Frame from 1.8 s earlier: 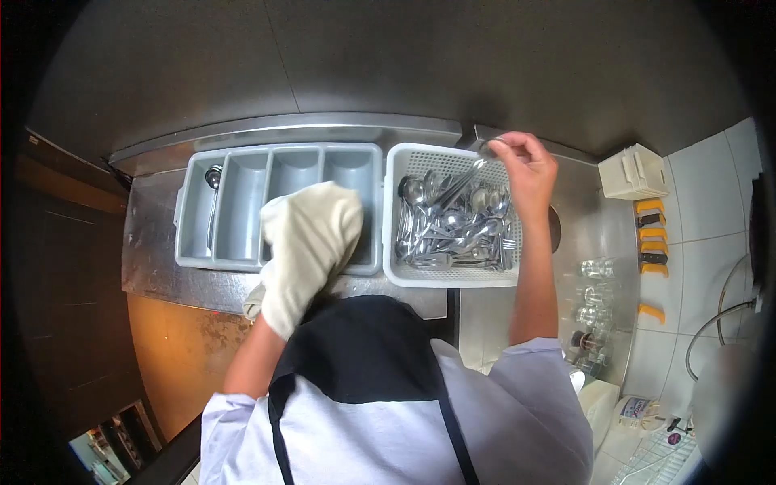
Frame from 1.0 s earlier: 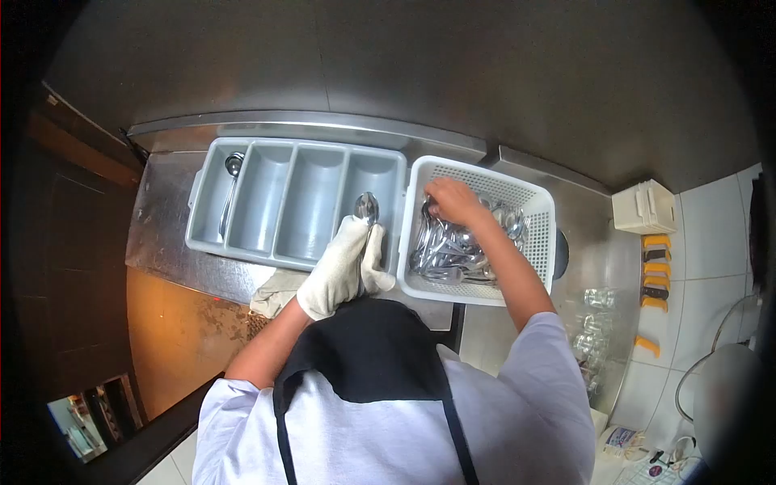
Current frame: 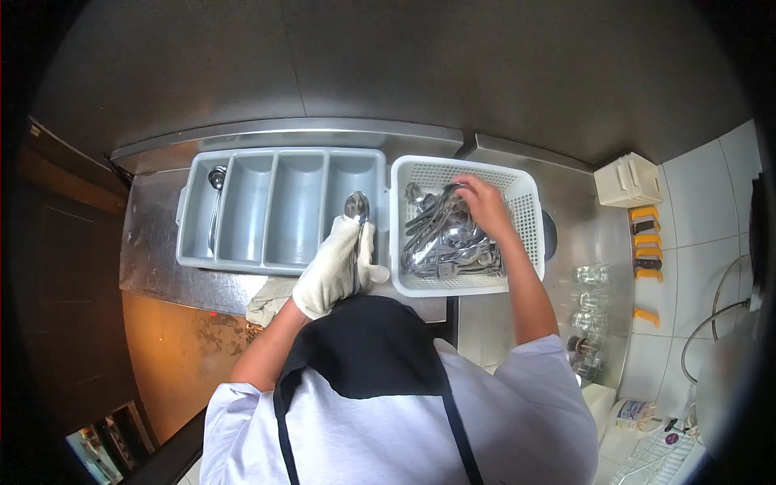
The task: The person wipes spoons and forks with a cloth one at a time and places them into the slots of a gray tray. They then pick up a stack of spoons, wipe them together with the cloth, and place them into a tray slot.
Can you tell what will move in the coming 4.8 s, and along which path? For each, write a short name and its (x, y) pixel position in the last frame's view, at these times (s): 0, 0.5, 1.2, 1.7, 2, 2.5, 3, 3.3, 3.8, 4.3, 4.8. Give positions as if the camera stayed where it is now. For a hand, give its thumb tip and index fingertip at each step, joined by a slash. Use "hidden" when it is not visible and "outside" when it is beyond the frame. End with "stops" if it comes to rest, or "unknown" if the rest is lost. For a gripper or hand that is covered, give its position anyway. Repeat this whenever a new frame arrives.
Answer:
cream cloth: (333, 269) (346, 271) (345, 272) (332, 278) (333, 281) (336, 278) (327, 275) (328, 279) (323, 280) (334, 273) (315, 285)
bunch of steel spoons: (356, 226) (372, 232) (368, 239) (353, 236) (356, 242) (360, 242) (339, 237) (343, 241) (339, 243) (345, 239) (335, 248)
steel spoon: (436, 206) (473, 196) hidden hidden hidden hidden hidden hidden hidden hidden hidden
steel spoon: hidden hidden hidden hidden hidden hidden hidden hidden (414, 238) (366, 225) hidden
left hand: (355, 220)/(365, 226) (365, 223)/(381, 227) (377, 230)/(387, 240) (360, 244)/(366, 261) (356, 233)/(365, 256) (349, 223)/(370, 256) (345, 231)/(357, 248) (345, 235)/(357, 251) (341, 235)/(349, 246) (337, 225)/(364, 238) (338, 246)/(355, 269)
right hand: (460, 191)/(458, 182) (508, 178)/(508, 168) (430, 193)/(430, 178) (450, 221)/(445, 214) (456, 218)/(452, 215) (450, 190)/(449, 186) (420, 262)/(411, 247) (418, 271)/(414, 256) (417, 243)/(420, 238) (377, 197)/(385, 201) (419, 198)/(432, 187)

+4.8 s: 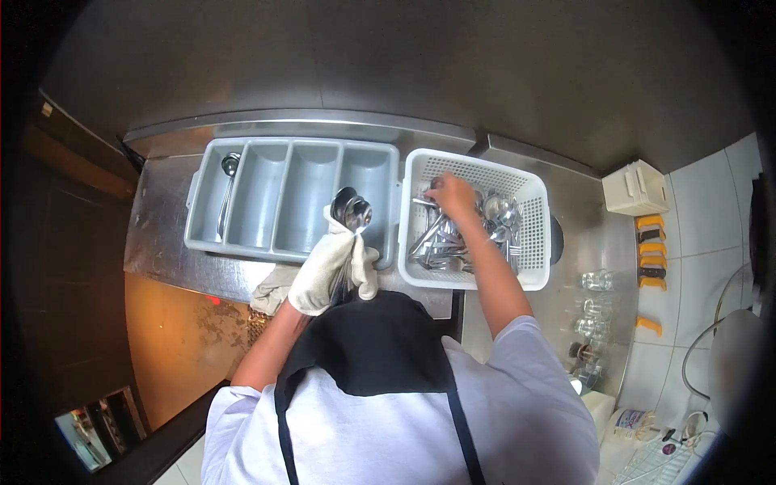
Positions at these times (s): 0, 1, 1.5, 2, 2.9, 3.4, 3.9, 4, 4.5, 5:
cream cloth: (325, 269) (323, 270) (335, 263) (357, 263) (347, 264) stops
bunch of steel spoons: (347, 233) (343, 233) (361, 231) (382, 230) (375, 235) (366, 228) (356, 230) (359, 231) (359, 232) (364, 236)
steel spoon: hidden (432, 202) (468, 190) hidden hidden hidden hidden hidden hidden hidden
steel spoon: hidden hidden hidden hidden hidden (487, 213) (512, 178) (484, 174) hidden hidden
left hand: (350, 231)/(366, 255) (342, 235)/(355, 238) (357, 214)/(371, 248) (390, 224)/(395, 235) (374, 220)/(386, 242) (369, 235)/(375, 235) (366, 236)/(368, 235) (370, 238)/(369, 240) (370, 235)/(370, 246) (365, 237)/(369, 236)
right hand: (430, 194)/(443, 185) (434, 190)/(437, 187) (501, 166)/(507, 157) (461, 215)/(472, 205) (424, 196)/(424, 188) (490, 208)/(498, 197) (527, 167)/(529, 166) (497, 168)/(497, 169) (468, 251)/(489, 242) (501, 213)/(503, 204)

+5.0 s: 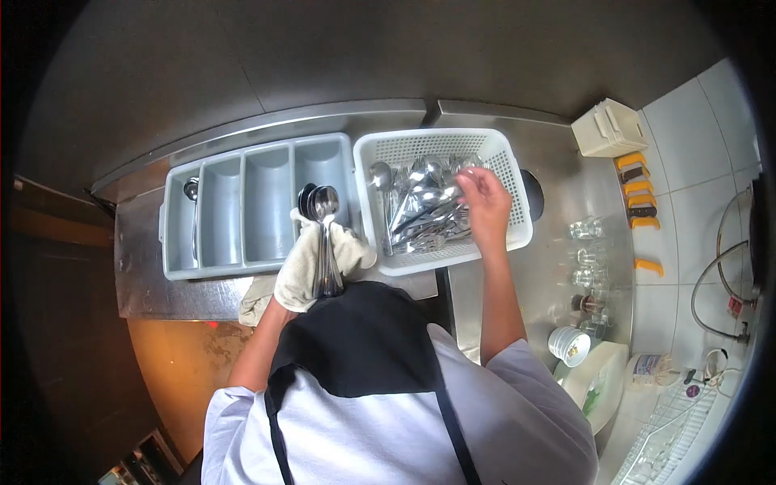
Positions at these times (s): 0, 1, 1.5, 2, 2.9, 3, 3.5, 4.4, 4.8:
bunch of steel spoons: (324, 232) (315, 228) (326, 231) (320, 226) (309, 229) (310, 230) (314, 228) (305, 228) (306, 234)
steel spoon: hidden (448, 177) (352, 217) hidden hidden hidden hidden hidden hidden
left hand: (325, 232)/(329, 231) (321, 227)/(329, 240) (322, 217)/(344, 229) (329, 233)/(335, 247) (312, 234)/(324, 241) (314, 235)/(327, 236) (317, 233)/(329, 236) (312, 228)/(324, 234) (315, 235)/(319, 244)
right hand: (460, 179)/(461, 169) (457, 160)/(457, 151) (361, 185)/(360, 169) (438, 197)/(447, 187) (435, 198)/(441, 185) (439, 207)/(444, 195) (462, 170)/(464, 172) (411, 202)/(414, 195) (460, 220)/(458, 213)

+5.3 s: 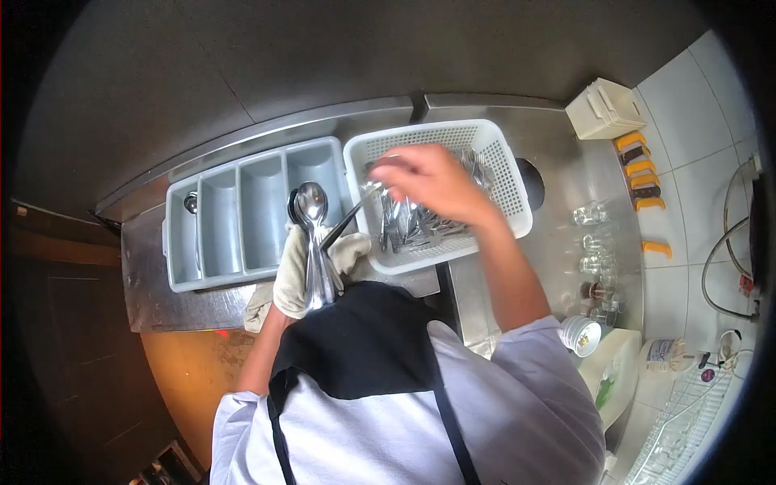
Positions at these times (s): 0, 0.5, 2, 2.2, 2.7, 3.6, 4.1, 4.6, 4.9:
cream cloth: (299, 269) (298, 270) (282, 281) (288, 276) (291, 271) (289, 271) (293, 269) (286, 272) (284, 275)
bunch of steel spoons: (314, 235) (299, 235) (289, 243) (294, 239) (297, 235) (291, 237) (303, 233) (290, 240) (285, 242)
steel spoon: hidden hidden (407, 180) (392, 174) hidden hidden hidden hidden hidden
left hand: (306, 222)/(336, 232) (304, 243)/(317, 242) (288, 240)/(305, 245) (289, 234)/(310, 234) (306, 239)/(312, 249) (295, 236)/(310, 238) (297, 231)/(322, 232) (299, 247)/(301, 253) (297, 249)/(298, 257)
right hand: (378, 177)/(374, 178) (437, 233)/(429, 222) (415, 178)/(416, 173) (408, 142)/(408, 138) (406, 172)/(405, 167) (424, 167)/(430, 167) (332, 199)/(328, 199) (436, 170)/(421, 158) (427, 165)/(424, 160)

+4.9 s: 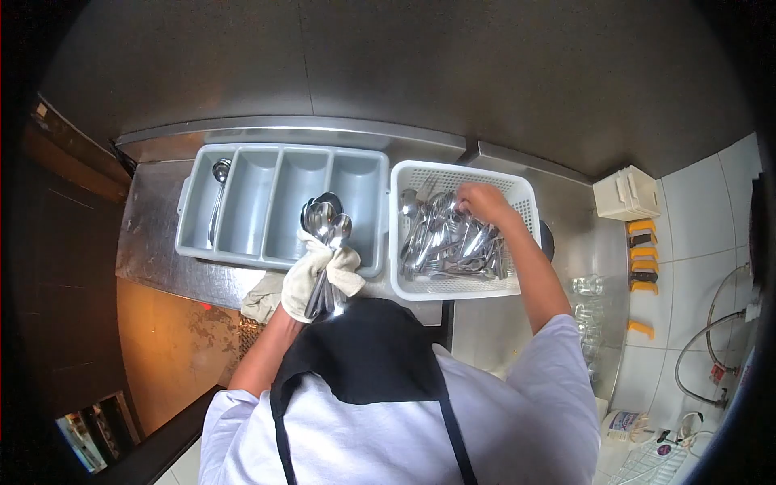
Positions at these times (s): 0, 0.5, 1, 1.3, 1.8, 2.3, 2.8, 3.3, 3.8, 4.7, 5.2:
cream cloth: (315, 275) (323, 272) (319, 275) (312, 280) (283, 317) (194, 357) (232, 360) (237, 300) (251, 276) (251, 265) (230, 289)
bunch of steel spoons: (325, 244) (336, 242) (346, 235) (335, 242) (260, 267) (104, 341) (88, 369) (195, 274) (228, 277) (228, 266) (210, 279)
small steel spoon: hidden hidden hidden hidden hidden hidden hidden hidden (268, 241) (267, 203) (267, 203)
steel spoon: hidden hidden hidden hidden hidden hidden hidden hidden hidden (266, 260) (233, 222)
steel spoon: (452, 210) (471, 204) (383, 236) (352, 241) hidden hidden hidden hidden hidden hidden hidden
left hand: (335, 253)/(333, 262) (345, 255)/(334, 257) (340, 239)/(359, 238) (345, 262)/(355, 252) (278, 286)/(285, 279) (108, 333)/(125, 318) (77, 356)/(85, 360) (199, 296)/(197, 292) (237, 306)/(237, 305) (224, 289)/(222, 285) (202, 292)/(201, 295)
right hand: (463, 206)/(461, 200) (508, 177)/(507, 169) (408, 197)/(405, 186) (354, 227)/(357, 208) (298, 284)/(300, 240) (277, 374)/(270, 342) (361, 300)/(351, 292) (231, 285)/(213, 260) (262, 234)/(278, 207) (268, 232)/(275, 216) (229, 280)/(232, 265)

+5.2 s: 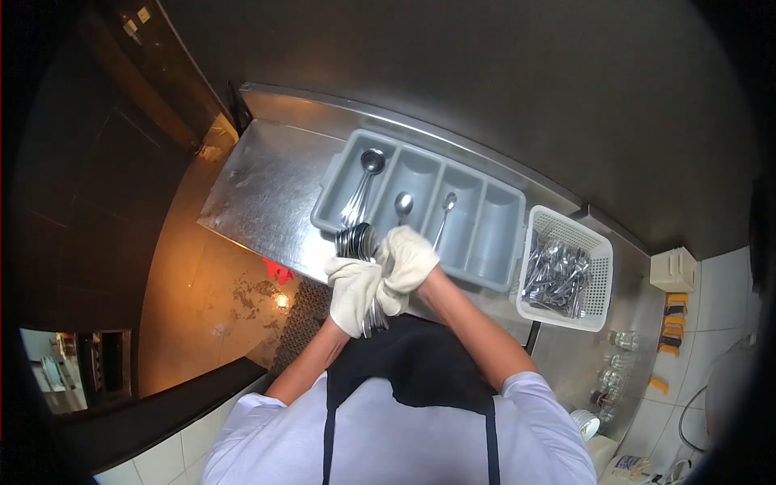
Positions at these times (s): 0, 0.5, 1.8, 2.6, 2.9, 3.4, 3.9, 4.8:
cream cloth: (384, 276) (383, 269) (392, 290) (398, 286) (403, 282) (403, 270) (400, 277) (375, 286)
bunch of steel spoons: (361, 262) (363, 265) (381, 267) (390, 267) (387, 265) (386, 264) (384, 262) (364, 266)
steel spoon: (404, 215) (405, 198) stops
steel spoon: hidden (389, 262) (450, 208) (450, 208) hidden hidden hidden hidden
steel spoon: hidden hidden hidden (433, 226) (448, 215) hidden hidden hidden
steel spoon: hidden hidden hidden hidden hidden (414, 258) (452, 219) hidden
left hand: (348, 273)/(345, 275) (371, 293)/(368, 289) (388, 295)/(377, 298) (395, 307)/(389, 300) (392, 298)/(384, 299) (397, 302)/(390, 296) (390, 298)/(385, 294) (365, 289)/(361, 291)
right hand: (387, 268)/(394, 255) (404, 229)/(409, 222) (400, 271)/(404, 266) (404, 261)/(412, 254) (426, 244)/(422, 245) (432, 219)/(433, 224) (433, 231)/(424, 237) (391, 245)/(383, 249)

